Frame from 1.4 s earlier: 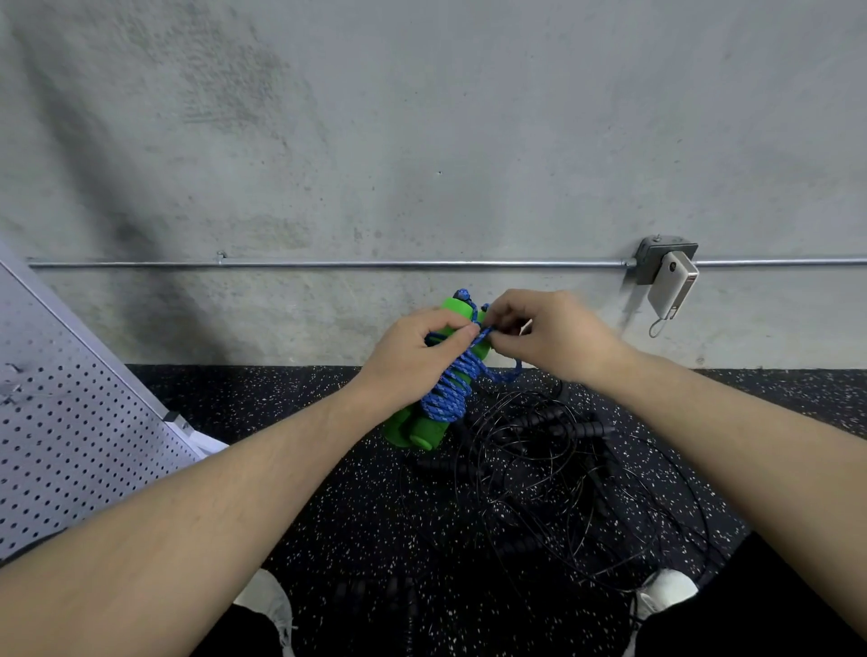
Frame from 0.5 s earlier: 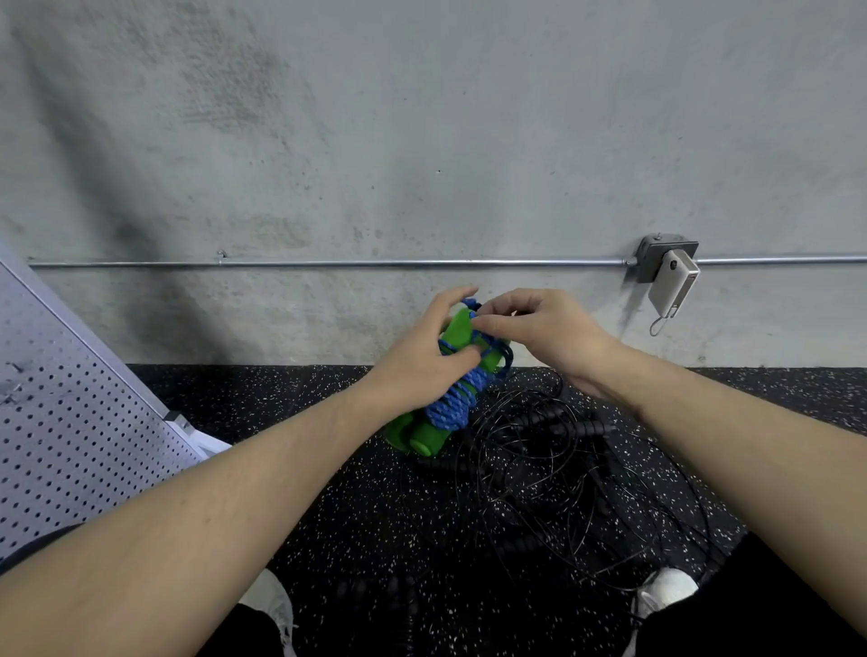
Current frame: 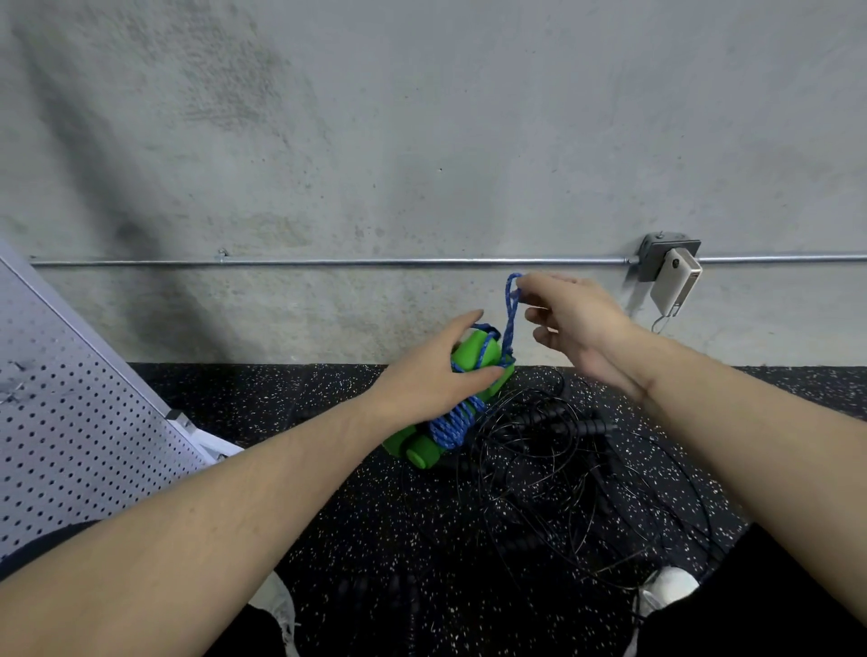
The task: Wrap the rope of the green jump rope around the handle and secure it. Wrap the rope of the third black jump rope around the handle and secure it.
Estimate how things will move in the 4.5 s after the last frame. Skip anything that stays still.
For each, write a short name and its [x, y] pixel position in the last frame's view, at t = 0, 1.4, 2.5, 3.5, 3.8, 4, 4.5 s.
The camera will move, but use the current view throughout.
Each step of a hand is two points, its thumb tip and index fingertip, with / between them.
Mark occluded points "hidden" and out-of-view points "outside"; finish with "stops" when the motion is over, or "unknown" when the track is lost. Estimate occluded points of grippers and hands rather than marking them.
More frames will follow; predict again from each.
green-handled jump rope with blue cord: [454, 402] [455, 378] [452, 374] [415, 405] [364, 456] [360, 498] [359, 591]
left hand: [505, 368]/[483, 306] [473, 318]/[478, 310] [469, 325]/[473, 304] [448, 380]/[424, 334] [377, 396]/[362, 374] [383, 440]/[346, 411] [385, 552]/[333, 521]
right hand: [514, 284]/[517, 284] [479, 321]/[481, 316] [458, 309]/[466, 312] [510, 300]/[500, 315] [467, 382]/[462, 395] [420, 436]/[421, 444] [424, 514]/[424, 518]

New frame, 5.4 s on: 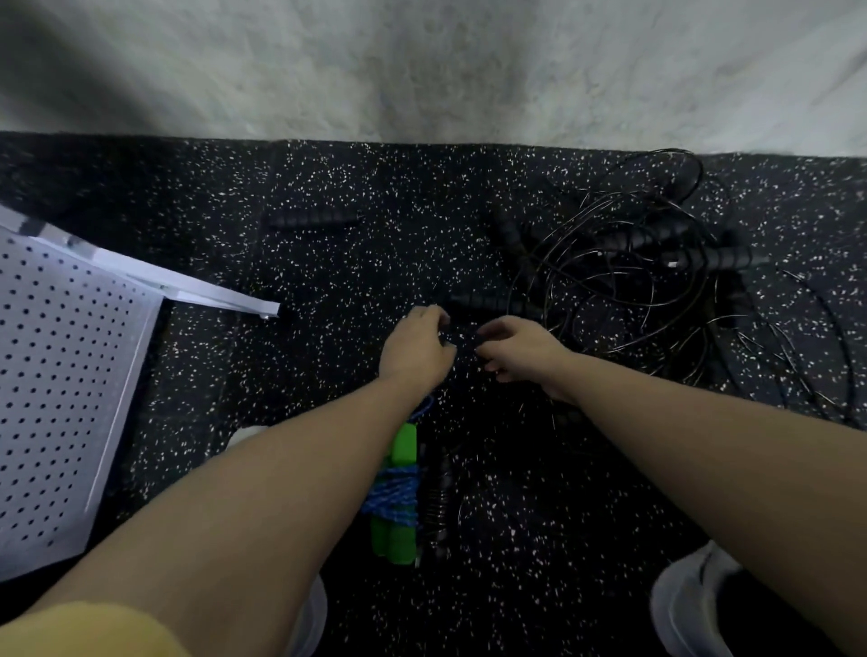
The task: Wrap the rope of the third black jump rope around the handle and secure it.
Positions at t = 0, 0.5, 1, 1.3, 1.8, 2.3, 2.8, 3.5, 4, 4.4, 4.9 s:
black jump rope with foam handles: [480, 303] [497, 313] [466, 292] [460, 256] [564, 4] outside outside outside outside outside outside
left hand: [449, 341]/[445, 316] [480, 323]/[482, 297] [460, 309]/[454, 290] [450, 283]/[444, 248] [617, 104]/outside unknown
right hand: [479, 348]/[476, 336] [509, 325]/[503, 318] [501, 310]/[505, 242] [513, 325]/[525, 297] outside unknown

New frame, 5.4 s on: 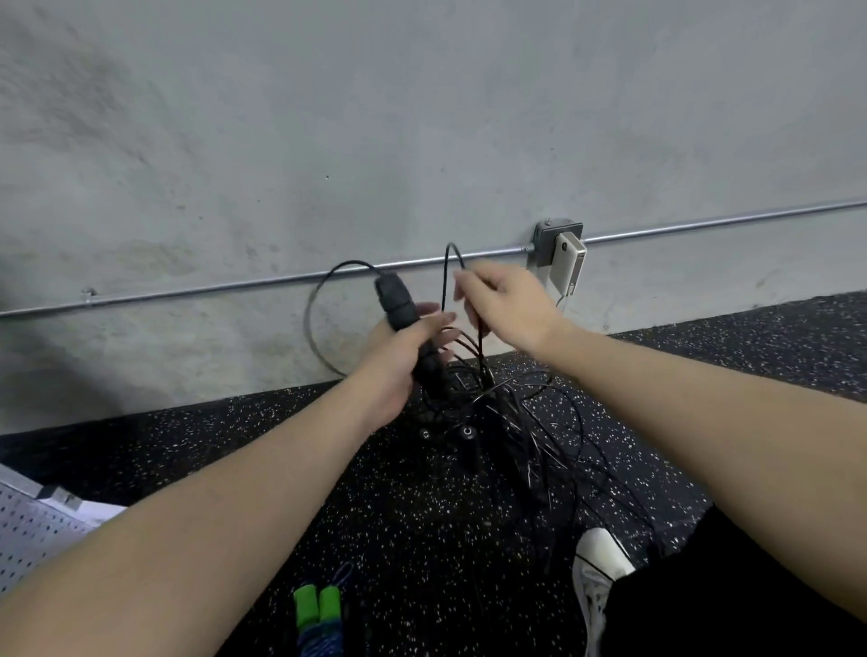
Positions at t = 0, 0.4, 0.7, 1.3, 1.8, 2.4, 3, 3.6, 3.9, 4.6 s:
black jump rope with foam handles: [413, 335] [447, 361] [428, 347] [402, 328] [363, 319] [379, 302] [413, 332] [414, 312] [403, 299] [439, 331]
left hand: [453, 318]/[442, 312] [491, 368]/[484, 366] [461, 344]/[460, 342] [433, 314]/[432, 314] [393, 313]/[386, 311] [410, 285]/[404, 285] [451, 331]/[444, 320] [448, 298]/[438, 295] [440, 281]/[437, 278] [474, 339]/[465, 330]
right hand: [457, 271]/[457, 302] [487, 241]/[469, 262] [453, 367]/[453, 358] [460, 400]/[470, 397] [512, 316]/[507, 328] [499, 331]/[511, 332] [452, 271]/[460, 310] [464, 317]/[468, 352] [462, 333]/[477, 352] [486, 342]/[475, 339]

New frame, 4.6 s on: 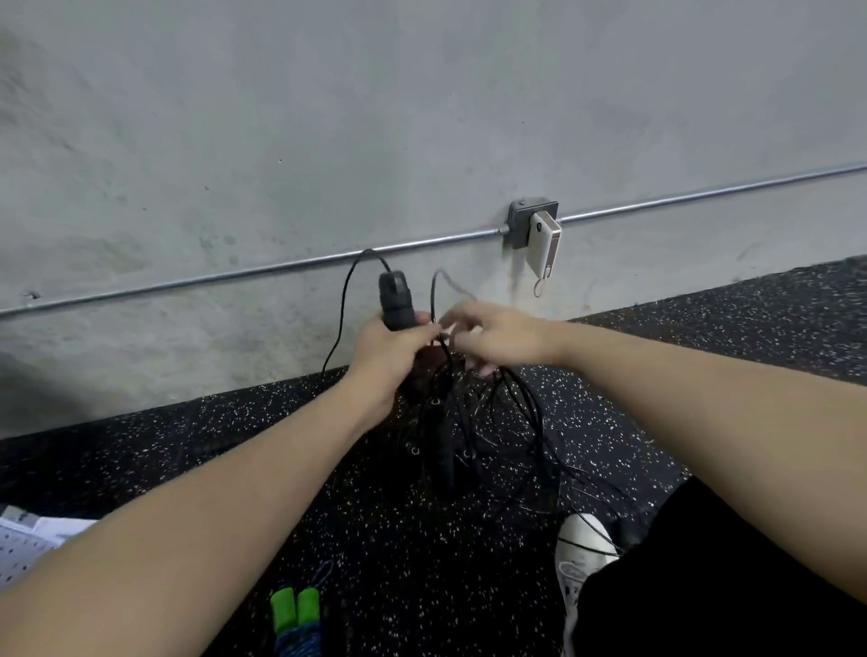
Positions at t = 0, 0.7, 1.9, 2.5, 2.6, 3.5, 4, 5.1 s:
black jump rope with foam handles: [401, 325] [371, 315] [379, 301] [423, 356] [430, 358] [436, 351] [451, 361] [396, 321]
left hand: [439, 332]/[429, 323] [404, 311]/[395, 304] [413, 283]/[407, 276] [452, 368]/[440, 359] [446, 371]/[440, 366] [462, 366]/[457, 353] [475, 377]/[463, 374] [440, 323]/[428, 324]
right hand: [451, 335]/[440, 332] [475, 312]/[468, 317] [417, 347]/[423, 333] [438, 297]/[450, 332] [440, 295]/[453, 335] [473, 215]/[488, 245] [489, 210]/[497, 237] [442, 354]/[429, 330]

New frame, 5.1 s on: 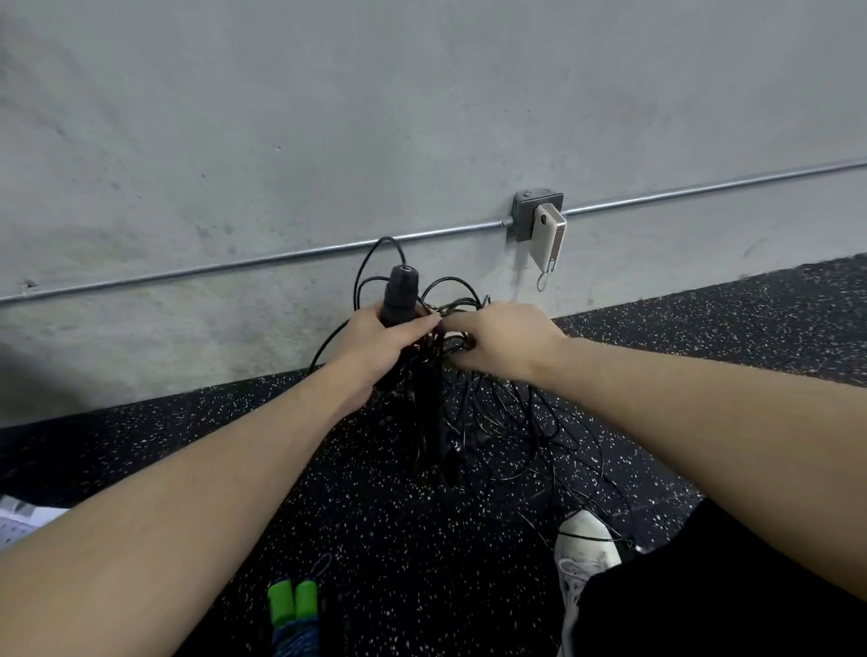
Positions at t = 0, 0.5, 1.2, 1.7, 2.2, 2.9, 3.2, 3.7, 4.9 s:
black jump rope with foam handles: [397, 314] [363, 302] [378, 312] [429, 329] [387, 344] [439, 314] [434, 324] [390, 315] [378, 315]
left hand: [442, 317]/[429, 317] [400, 288]/[391, 287] [419, 295]/[409, 283] [440, 362]/[431, 348] [413, 363]/[405, 351] [469, 327]/[463, 321] [475, 334]/[466, 328] [424, 310]/[417, 313] [417, 301]/[405, 298]
right hand: [444, 348]/[430, 324] [466, 379]/[473, 367] [434, 345]/[443, 356] [459, 303]/[473, 321] [464, 248]/[457, 264] [474, 229]/[462, 245] [468, 242]/[461, 257] [449, 365]/[436, 354] [426, 352]/[429, 345]

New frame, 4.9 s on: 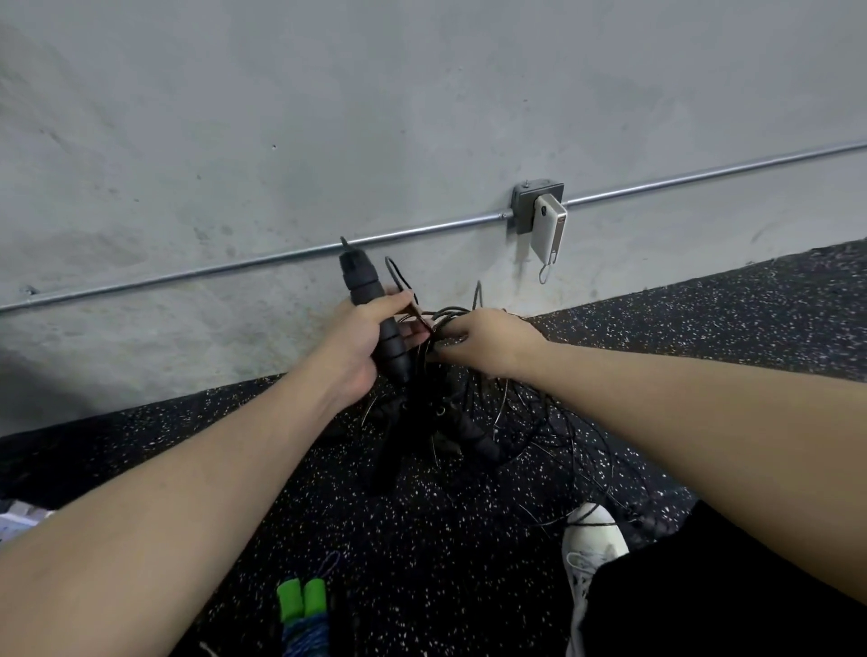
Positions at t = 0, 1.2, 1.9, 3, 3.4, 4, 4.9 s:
black jump rope with foam handles: [375, 313] [373, 306] [390, 303] [390, 316] [419, 328] [376, 336] [394, 303]
left hand: [414, 297]/[402, 295] [408, 291]/[403, 295] [430, 285]/[428, 292] [414, 280]/[426, 307] [456, 350]/[443, 348] [401, 355]/[389, 353] [439, 289]/[432, 286]
right hand: [425, 349]/[428, 342] [435, 312]/[453, 326] [450, 341]/[455, 351] [449, 286]/[462, 297] [456, 263]/[474, 274] [522, 207]/[513, 220] [440, 338]/[452, 353]

